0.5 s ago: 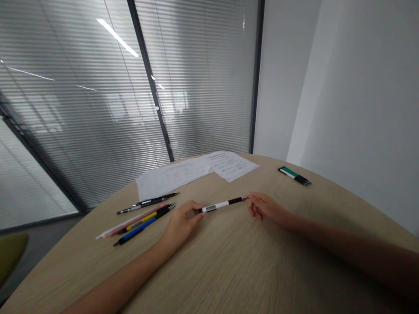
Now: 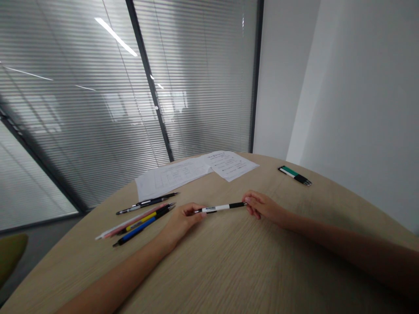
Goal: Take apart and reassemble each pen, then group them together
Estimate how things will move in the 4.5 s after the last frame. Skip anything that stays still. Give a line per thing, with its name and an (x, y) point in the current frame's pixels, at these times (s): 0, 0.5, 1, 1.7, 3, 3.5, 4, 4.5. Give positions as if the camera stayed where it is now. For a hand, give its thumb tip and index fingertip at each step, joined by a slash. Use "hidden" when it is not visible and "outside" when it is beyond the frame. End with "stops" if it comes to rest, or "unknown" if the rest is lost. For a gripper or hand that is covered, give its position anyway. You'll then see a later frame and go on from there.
white and black pen: (220, 208) (224, 209) (224, 209) (231, 230) (275, 192) stops
left hand: (207, 214)/(207, 212) (207, 218)/(210, 216) (207, 218)/(210, 217) (228, 231)/(225, 238) (221, 235)/(215, 210) stops
right hand: (244, 199)/(245, 206) (245, 199)/(251, 212) (247, 195)/(246, 206) (239, 228)/(226, 226) (267, 161)/(271, 171) (268, 159)/(264, 170) (269, 159)/(263, 169) (268, 163)/(263, 168)

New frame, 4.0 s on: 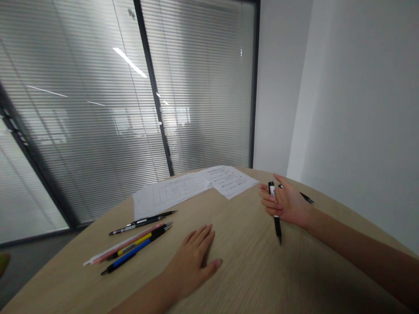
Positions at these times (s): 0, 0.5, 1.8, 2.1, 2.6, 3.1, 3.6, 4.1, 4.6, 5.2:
white and black pen: (276, 213) (276, 212) hidden (282, 198) (287, 198) (287, 198) (286, 197) (291, 196) stops

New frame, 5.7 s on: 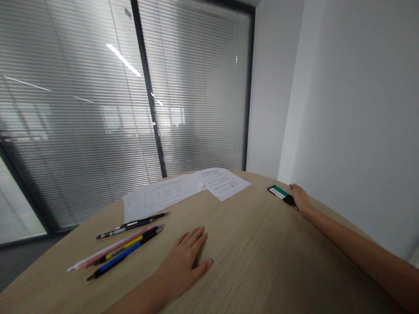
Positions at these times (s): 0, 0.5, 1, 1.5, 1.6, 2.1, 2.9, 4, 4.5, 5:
blue pen: (125, 254) (125, 254) (125, 254) (125, 254) (125, 254) (125, 254) (127, 256) (215, 234) (217, 254) (224, 247)
black pen grip sleeve: (149, 236) (149, 236) (149, 236) (149, 236) (149, 236) (149, 236) (152, 238) (198, 221) (217, 240) (236, 237)
left hand: (211, 262)/(207, 234) (211, 264)/(208, 236) (212, 269)/(211, 239) (164, 223)/(165, 221) (150, 220)/(150, 223) (144, 243)/(145, 244) (142, 245)/(145, 248) (210, 227)/(213, 233) (221, 260)/(225, 265) (216, 257)/(214, 259)
right hand: (295, 185)/(288, 187) (295, 186)/(289, 187) (240, 231)/(234, 218) (236, 245)/(230, 228) (236, 245)/(230, 228) (237, 245)/(229, 228) (236, 244)/(228, 228) (231, 246)/(236, 255) (237, 236)/(236, 253) unknown

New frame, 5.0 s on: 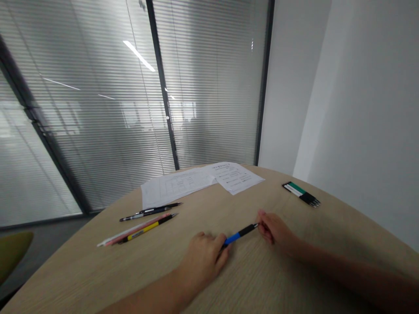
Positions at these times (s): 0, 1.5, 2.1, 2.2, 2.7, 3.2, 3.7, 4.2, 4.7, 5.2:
blue pen: (234, 238) (226, 218) (226, 220) (225, 220) (227, 220) (226, 219) (225, 218) (224, 217) (221, 213) (222, 213)
small metal pen tip: hidden hidden hidden hidden hidden hidden hidden (250, 212) (254, 209) (261, 213)
black pen grip sleeve: (247, 230) (240, 216) (241, 219) (240, 219) (242, 219) (241, 218) (240, 217) (238, 214) (235, 209) (236, 209)
left hand: (227, 247)/(224, 249) (213, 213)/(209, 230) (214, 215)/(211, 229) (214, 215)/(210, 229) (215, 215)/(211, 229) (215, 214)/(211, 229) (214, 214)/(210, 229) (213, 213)/(209, 229) (209, 210)/(206, 227) (210, 210)/(207, 227)

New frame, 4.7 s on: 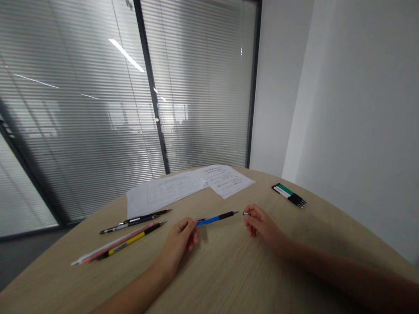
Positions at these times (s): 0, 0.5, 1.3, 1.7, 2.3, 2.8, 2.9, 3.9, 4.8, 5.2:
blue pen: (212, 220) (212, 221) (218, 227) (216, 224) (200, 211) (216, 227) (216, 226) (231, 252) (234, 259) (234, 259)
thin black ink refill: hidden hidden (242, 224) (243, 220) (245, 198) (241, 203) (241, 204) (230, 227) (228, 228) (218, 219)
black pen grip sleeve: (226, 215) (227, 216) (232, 226) (230, 221) (214, 203) (232, 227) (232, 226) (249, 247) (251, 250) (251, 250)
left hand: (200, 218)/(197, 236) (200, 217)/(198, 236) (206, 221)/(202, 239) (204, 220)/(201, 238) (190, 213)/(191, 225) (204, 223)/(206, 228) (203, 222)/(204, 228) (219, 261)/(221, 259) (210, 235)/(211, 242) (204, 225)/(205, 236)
right hand: (244, 217)/(244, 216) (255, 219)/(253, 219) (245, 227)/(241, 227) (246, 222)/(244, 224) (254, 202)/(255, 208) (251, 205)/(251, 210) (251, 206)/(250, 210) (246, 227)/(243, 228) (246, 226)/(243, 227) (248, 216)/(246, 220)

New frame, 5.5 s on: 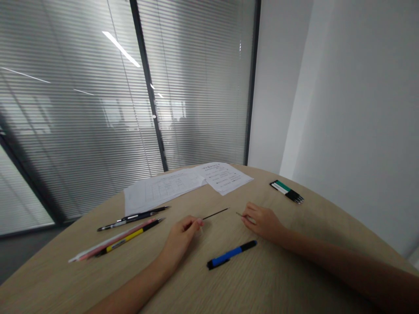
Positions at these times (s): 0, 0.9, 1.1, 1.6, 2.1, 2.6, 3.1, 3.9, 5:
blue pen: (231, 254) (231, 254) (231, 254) (231, 254) (231, 254) (232, 253) (224, 226) (222, 216) (207, 208)
thin black ink refill: (214, 215) (224, 225) (225, 224) (230, 220) stops
black pen grip sleeve: (249, 245) (249, 245) (249, 245) (249, 245) (248, 245) (250, 247) (243, 221) (244, 213) (234, 222)
left hand: (201, 219)/(202, 231) (208, 227)/(209, 236) (207, 226)/(209, 226) (212, 239)/(212, 244) (220, 265)/(215, 263) (220, 261)/(216, 261) (209, 233)/(207, 235) (205, 221)/(203, 224) (196, 213)/(193, 215)
right hand: (244, 217)/(245, 219) (242, 224)/(241, 225) (244, 222)/(243, 225) (244, 225)/(247, 229) (245, 225)/(249, 231) (242, 226)/(248, 232) (245, 226)/(239, 221) (248, 217)/(245, 213) (241, 224)/(235, 220)

